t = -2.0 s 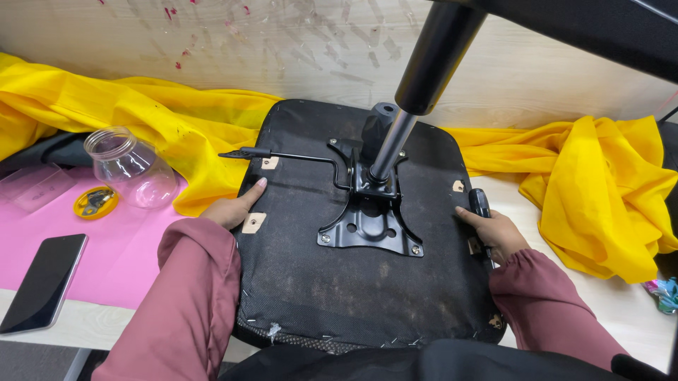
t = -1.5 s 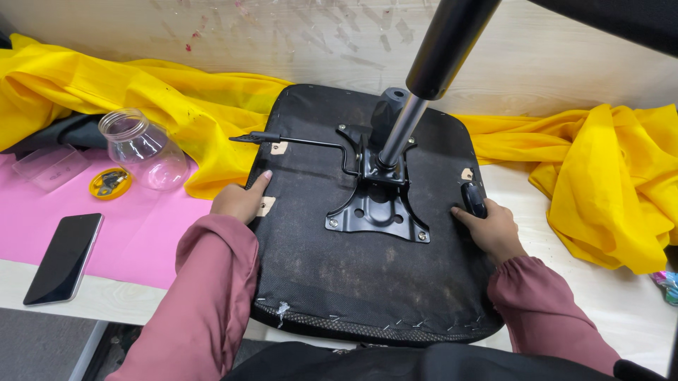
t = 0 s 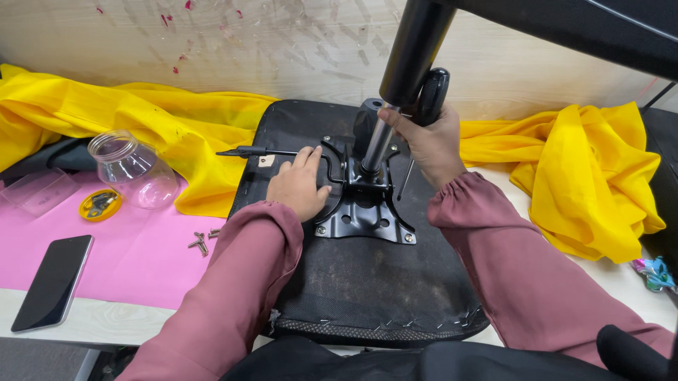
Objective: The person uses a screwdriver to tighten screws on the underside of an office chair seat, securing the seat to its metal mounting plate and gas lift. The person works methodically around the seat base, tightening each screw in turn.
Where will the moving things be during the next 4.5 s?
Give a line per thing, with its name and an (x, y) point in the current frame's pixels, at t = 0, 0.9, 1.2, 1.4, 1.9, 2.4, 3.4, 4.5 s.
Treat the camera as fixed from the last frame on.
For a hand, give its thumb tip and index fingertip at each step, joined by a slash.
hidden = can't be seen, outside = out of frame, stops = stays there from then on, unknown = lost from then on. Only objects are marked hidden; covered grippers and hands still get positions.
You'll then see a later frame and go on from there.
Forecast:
black-handled screwdriver: (423, 122) (443, 80) (450, 66) (451, 64) (451, 65) (450, 71) (442, 85) (449, 170)
left hand: (326, 189)/(317, 149) (322, 183)/(317, 151) (322, 183)/(317, 151) (322, 184)/(317, 149) (322, 185)/(318, 149) (322, 188)/(317, 147) (331, 197)/(318, 147) (392, 249)/(350, 177)
right hand: (382, 113)/(397, 106) (390, 64)/(419, 44) (395, 51)/(410, 44) (400, 52)/(410, 45) (400, 52)/(411, 51) (401, 51)/(414, 54) (403, 56)/(417, 65) (479, 121)/(455, 129)

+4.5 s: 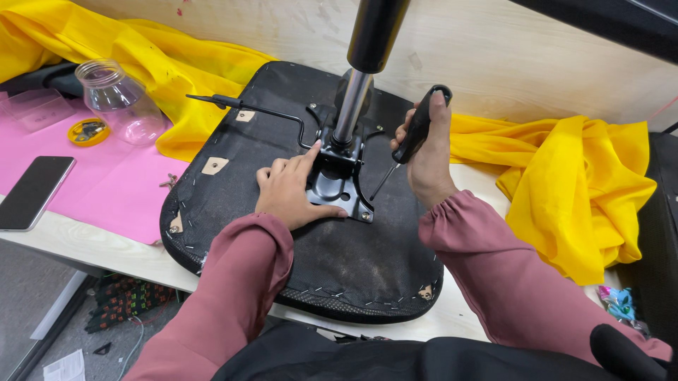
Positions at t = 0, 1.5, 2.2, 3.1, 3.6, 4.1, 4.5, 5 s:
black-handled screwdriver: (407, 147) (401, 165) (408, 169) (401, 171) (398, 156) (393, 151) (398, 149) (401, 151)
left hand: (343, 218)/(315, 143) (336, 208)/(308, 143) (333, 200)/(310, 144) (365, 188)/(340, 140) (403, 172)/(402, 167) (399, 171)/(398, 168) (405, 153)/(412, 155) (402, 155)/(413, 156)
right hand: (438, 100)/(421, 107) (457, 119)/(411, 138) (469, 124)/(421, 144) (450, 126)/(413, 131) (427, 118)/(405, 105) (396, 133)/(405, 105) (401, 134)/(408, 106) (409, 132)/(415, 106)

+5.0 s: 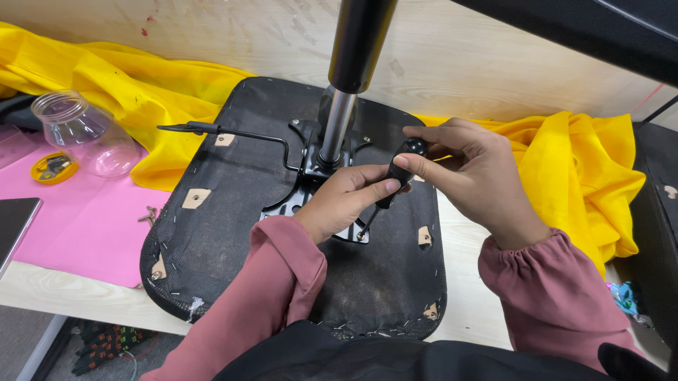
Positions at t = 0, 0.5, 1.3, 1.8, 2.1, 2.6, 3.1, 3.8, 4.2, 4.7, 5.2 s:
left hand: (397, 183)/(408, 181) (394, 190)/(407, 174) (395, 195)/(409, 186) (400, 200)/(412, 186) (406, 192)/(417, 175) (404, 195)/(414, 175) (411, 198)/(419, 180) (406, 192)/(419, 175) (410, 197)/(420, 175) (409, 199)/(420, 171) (404, 202)/(407, 168)
right hand: (403, 164)/(407, 135) (414, 170)/(405, 141) (416, 176)/(416, 146) (408, 177)/(426, 166) (416, 180)/(418, 165) (410, 168)/(436, 163) (407, 171)/(432, 164) (401, 170)/(427, 152) (407, 177)/(426, 158) (412, 182)/(412, 156) (407, 184)/(397, 157)

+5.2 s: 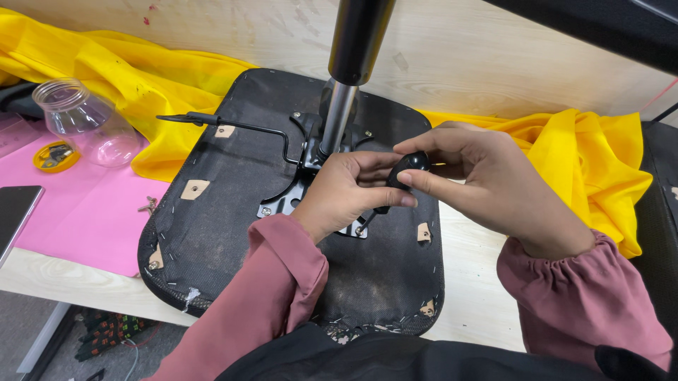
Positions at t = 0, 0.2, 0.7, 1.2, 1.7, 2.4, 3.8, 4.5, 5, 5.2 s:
left hand: (405, 197)/(409, 163) (407, 197)/(409, 165) (418, 195)/(417, 164) (423, 203)/(422, 170) (414, 188)/(419, 175) (416, 197)/(415, 177) (414, 203)/(423, 184) (418, 198)/(427, 188) (414, 201)/(425, 180) (411, 201)/(423, 178)
right hand: (408, 179)/(399, 152) (400, 178)/(399, 149) (407, 165)/(413, 143) (414, 186)/(410, 153) (415, 176)/(410, 139) (418, 187)/(419, 156) (407, 182)/(419, 167) (412, 188)/(415, 164) (410, 174)/(419, 169) (406, 179)/(409, 167)

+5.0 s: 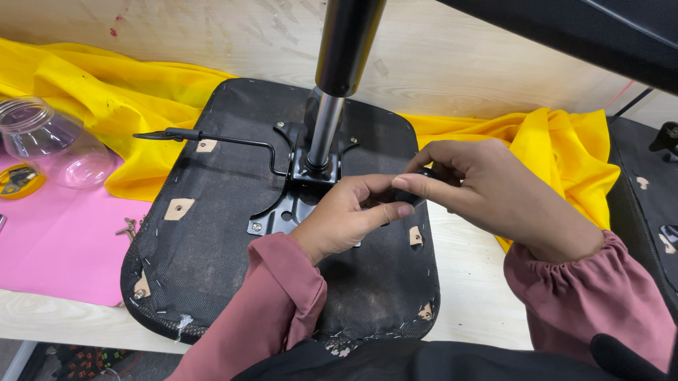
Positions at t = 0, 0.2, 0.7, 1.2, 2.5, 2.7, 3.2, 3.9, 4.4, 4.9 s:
left hand: (409, 211)/(418, 189) (406, 211)/(415, 187) (408, 204)/(418, 196) (413, 209)/(424, 191) (403, 210)/(411, 184) (403, 205)/(409, 171) (406, 208)/(412, 184) (408, 207)/(414, 184) (412, 210)/(416, 178) (404, 214)/(414, 185)
right hand: (406, 185)/(413, 179) (403, 192)/(403, 178) (409, 203)/(396, 177) (405, 193)/(421, 195) (410, 189)/(410, 169) (413, 193)/(410, 169) (417, 196)/(410, 169) (418, 191)/(407, 165) (421, 199)/(404, 171) (420, 201)/(399, 170)

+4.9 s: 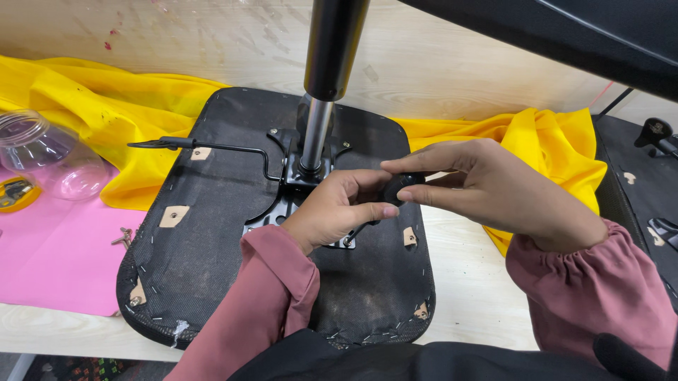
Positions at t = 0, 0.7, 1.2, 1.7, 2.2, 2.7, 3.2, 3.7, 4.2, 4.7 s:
left hand: (394, 212)/(404, 183) (396, 212)/(407, 175) (399, 205)/(408, 179) (395, 207)/(406, 180) (398, 210)/(408, 183) (405, 208)/(419, 192) (406, 209)/(418, 194) (399, 206)/(410, 199) (397, 206)/(409, 194) (400, 202)/(411, 204)
right hand: (408, 197)/(388, 167) (398, 187)/(420, 174) (401, 194)/(410, 174) (390, 186)/(417, 168) (397, 195)/(417, 187) (395, 204)/(415, 184) (396, 189)/(425, 184) (399, 202)/(402, 175) (396, 194)/(431, 185) (405, 198)/(417, 184)

